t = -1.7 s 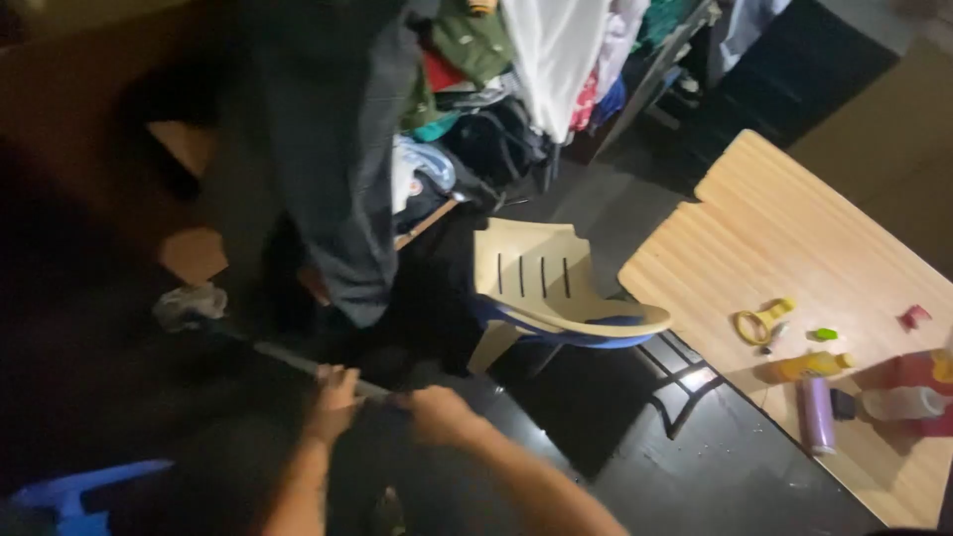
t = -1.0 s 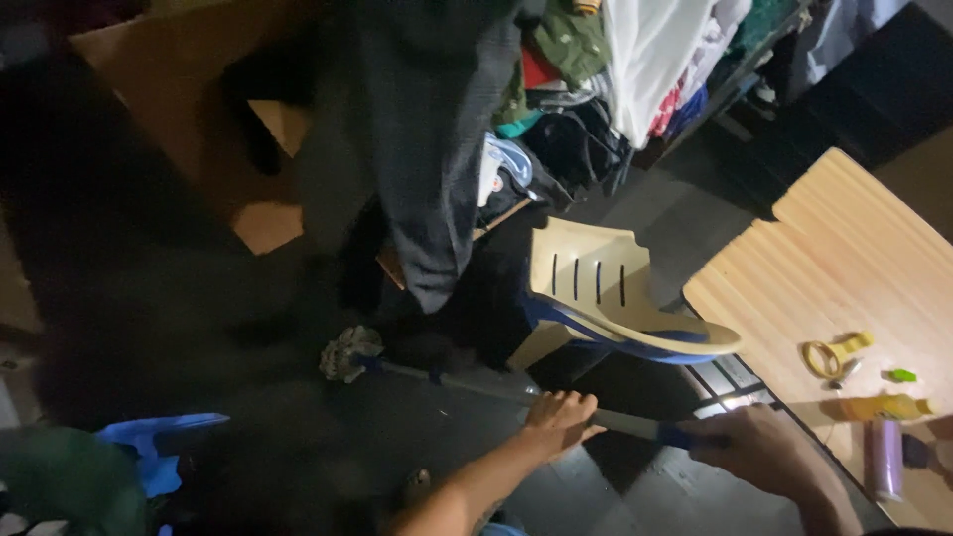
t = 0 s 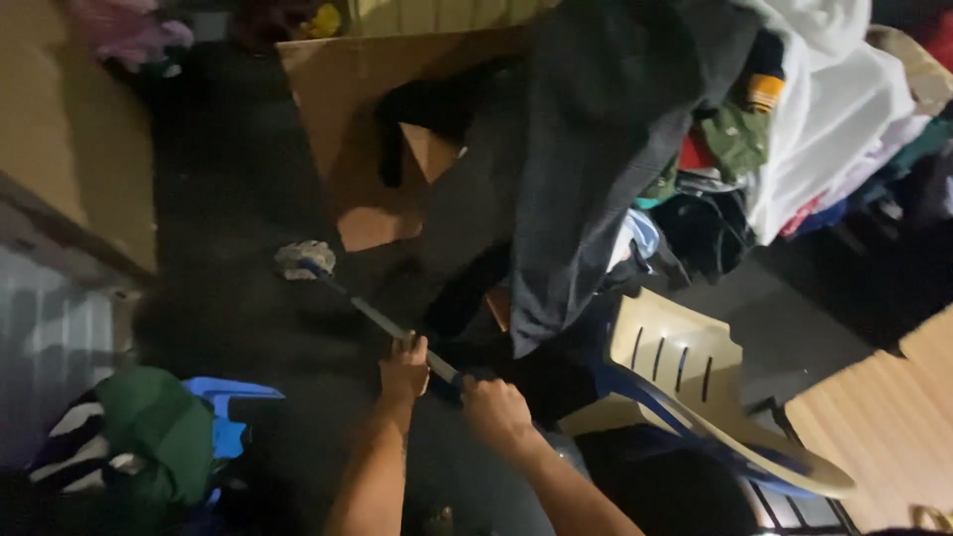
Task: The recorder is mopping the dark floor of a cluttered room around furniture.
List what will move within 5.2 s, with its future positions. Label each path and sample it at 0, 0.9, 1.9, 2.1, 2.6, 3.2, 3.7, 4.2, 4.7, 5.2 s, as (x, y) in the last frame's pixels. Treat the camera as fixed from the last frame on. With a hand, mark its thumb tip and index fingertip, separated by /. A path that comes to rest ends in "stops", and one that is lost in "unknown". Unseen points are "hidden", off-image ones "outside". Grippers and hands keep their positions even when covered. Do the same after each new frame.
string mop with grey and blue handle: (378, 319) (273, 336) (160, 141) (168, 118) (275, 203) (313, 222) (211, 117) (270, 223) (222, 216) (236, 153)
left hand: (428, 365)/(421, 342) (336, 374)/(328, 354) (229, 181)/(210, 164) (220, 160)/(230, 161) (329, 259)/(330, 245) (344, 265)/(345, 256) (227, 193)/(232, 168) (293, 271)/(294, 242) (260, 269)/(266, 245) (244, 256)/(237, 233)
right hand: (464, 395)/(470, 390) (377, 404)/(377, 397) (213, 185)/(216, 181) (219, 166)/(223, 163) (347, 285)/(355, 265) (401, 326)/(410, 315) (239, 181)/(246, 176) (326, 314)/(324, 282) (270, 297)/(283, 285) (298, 215)/(312, 217)

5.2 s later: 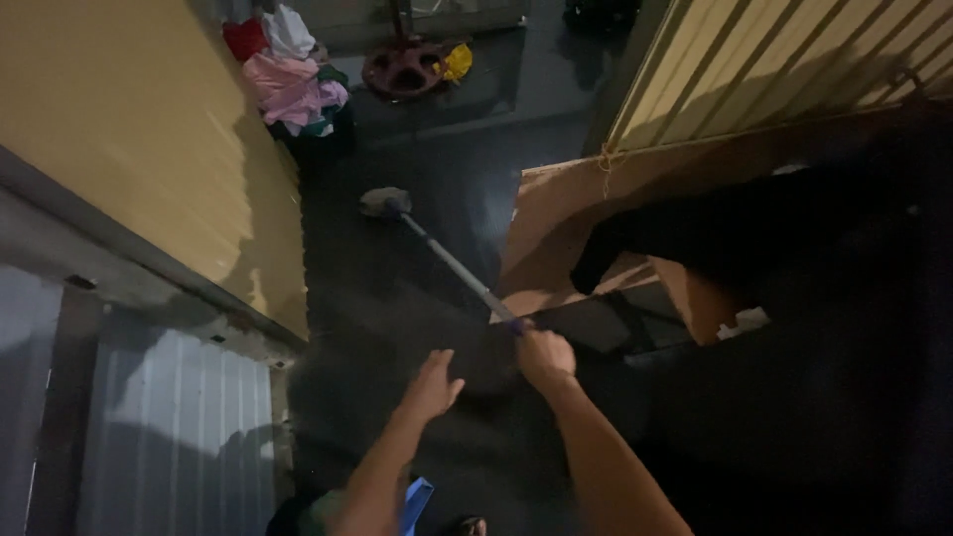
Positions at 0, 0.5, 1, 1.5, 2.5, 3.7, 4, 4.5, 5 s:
string mop with grey and blue handle: (454, 265) (521, 308) (540, 434) (494, 457) outside (512, 487) outside outside outside
left hand: (460, 380)/(447, 349) (517, 393)/(507, 359) (574, 503)/(580, 475) (546, 490)/(538, 481) outside/(539, 522) (584, 515)/(560, 479) outside outside outside
right hand: (520, 340)/(529, 338) (563, 434)/(571, 411) unknown

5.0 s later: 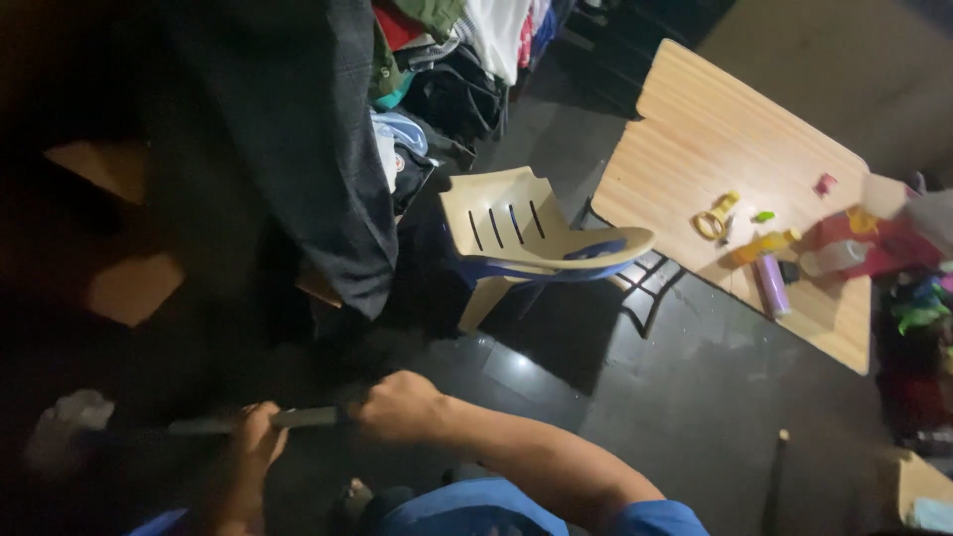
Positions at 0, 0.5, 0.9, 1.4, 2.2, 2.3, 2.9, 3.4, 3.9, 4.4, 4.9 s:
string mop with grey and blue handle: (209, 427) (457, 347) (491, 344) (426, 430) (401, 482) (384, 498) outside (413, 438) (304, 425) (235, 497) (450, 350)
left hand: (292, 406)/(281, 422) (505, 338)/(495, 342) (535, 336)/(522, 331) (474, 409)/(454, 399) (458, 425)/(438, 425) (442, 437)/(423, 436) (363, 523)/(328, 524) (483, 384)/(466, 379) (382, 387)/(366, 382) (319, 442)/(304, 442) (522, 328)/(504, 318)
right hand: (368, 428)/(378, 419) (622, 332)/(629, 317) (657, 324)/(664, 302) (588, 396)/(590, 382) (559, 410)/(551, 391) (538, 427)/(529, 405) (442, 498)/(446, 487) (563, 356)/(554, 338) (458, 385)/(450, 366) (383, 432)/(371, 407) (621, 317)/(623, 300)

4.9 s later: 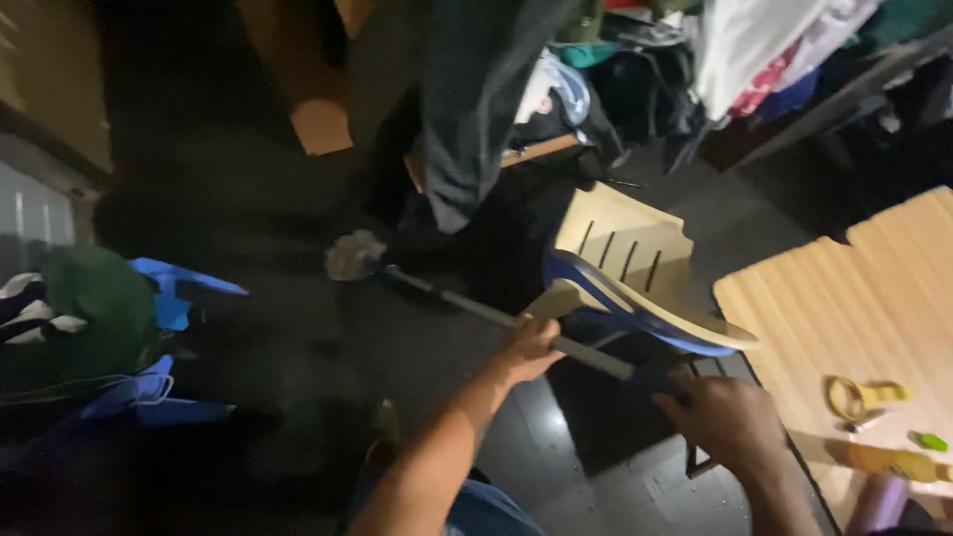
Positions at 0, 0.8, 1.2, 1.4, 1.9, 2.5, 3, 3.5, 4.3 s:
string mop with grey and blue handle: (491, 314) (344, 387) (228, 419) (277, 416) (514, 408) (437, 474) (594, 519) (704, 512) outside
left hand: (561, 353)/(553, 333) (431, 395)/(418, 375) (321, 420)/(306, 403) (377, 424)/(365, 403) (605, 448)/(592, 431) (520, 467)/(510, 449) outside/(668, 517) outside/(778, 525) (508, 513)/(493, 494)
right hand: (656, 402)/(671, 393) (489, 424)/(504, 403) (395, 437)/(418, 433) (439, 450)/(452, 437) (773, 514)/(765, 490) (628, 510)/(661, 508) outside outside outside

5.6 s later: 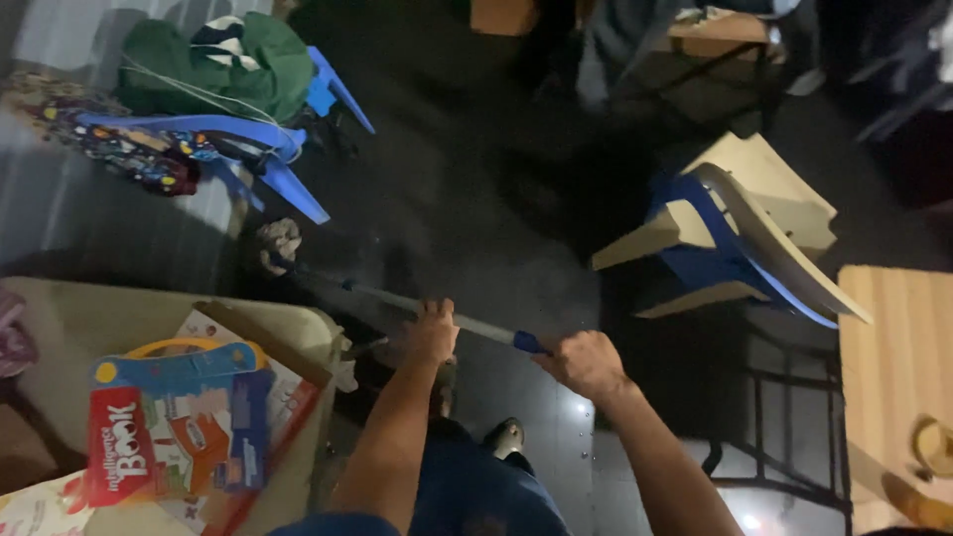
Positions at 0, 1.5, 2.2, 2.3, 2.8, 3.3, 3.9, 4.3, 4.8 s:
string mop with grey and blue handle: (399, 301) (520, 360) (549, 393) (592, 409) (706, 468) (771, 499) (751, 497) (603, 450) outside
left hand: (457, 332)/(445, 309) (588, 393)/(585, 371) (621, 427)/(621, 405) (668, 452)/(666, 437) (749, 513)/(737, 501) (712, 488)/(722, 489) (697, 491)/(707, 479) (577, 465)/(585, 446) outside
right hand: (539, 360)/(551, 351) (715, 452)/(740, 445) (763, 501)/(796, 490) outside/(831, 528) outside outside outside outside outside

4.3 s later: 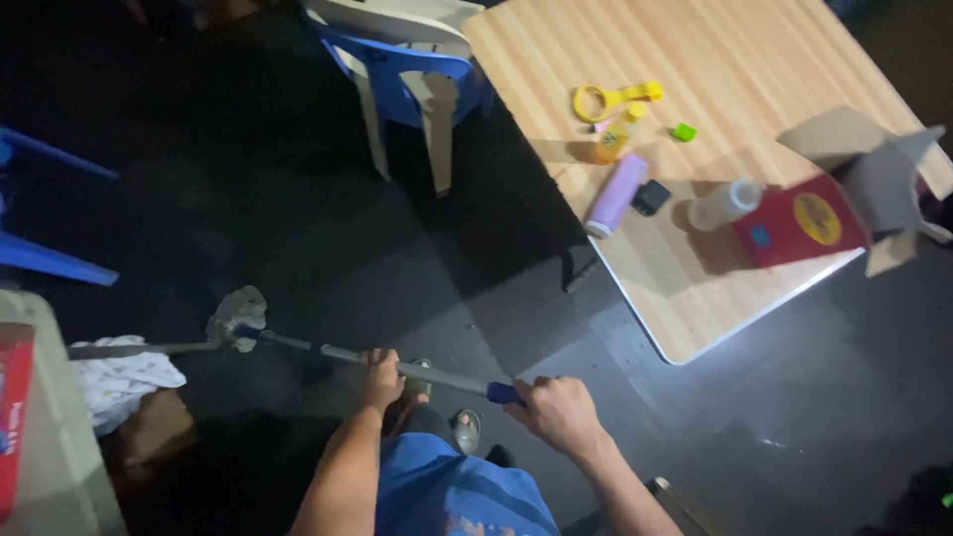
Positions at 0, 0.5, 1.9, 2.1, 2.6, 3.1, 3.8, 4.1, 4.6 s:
string mop with grey and blue handle: (357, 357) (506, 333) (411, 386) (481, 379) (624, 342) (426, 393) (282, 419) (267, 427) (384, 374)
left hand: (407, 378)/(401, 360) (550, 355)/(550, 338) (460, 382)/(451, 367) (521, 387)/(514, 366) (646, 359)/(641, 342) (477, 377)/(463, 362) (348, 409)/(333, 393) (344, 415)/(319, 398) (463, 357)/(448, 345)
right hand: (512, 411)/(530, 398) (709, 420)/(722, 402) (587, 423)/(600, 407) (683, 435)/(694, 421) (868, 459)/(894, 449) (607, 398)/(619, 379) (417, 445)/(415, 417) (403, 453)/(407, 425) (546, 393)/(549, 362)

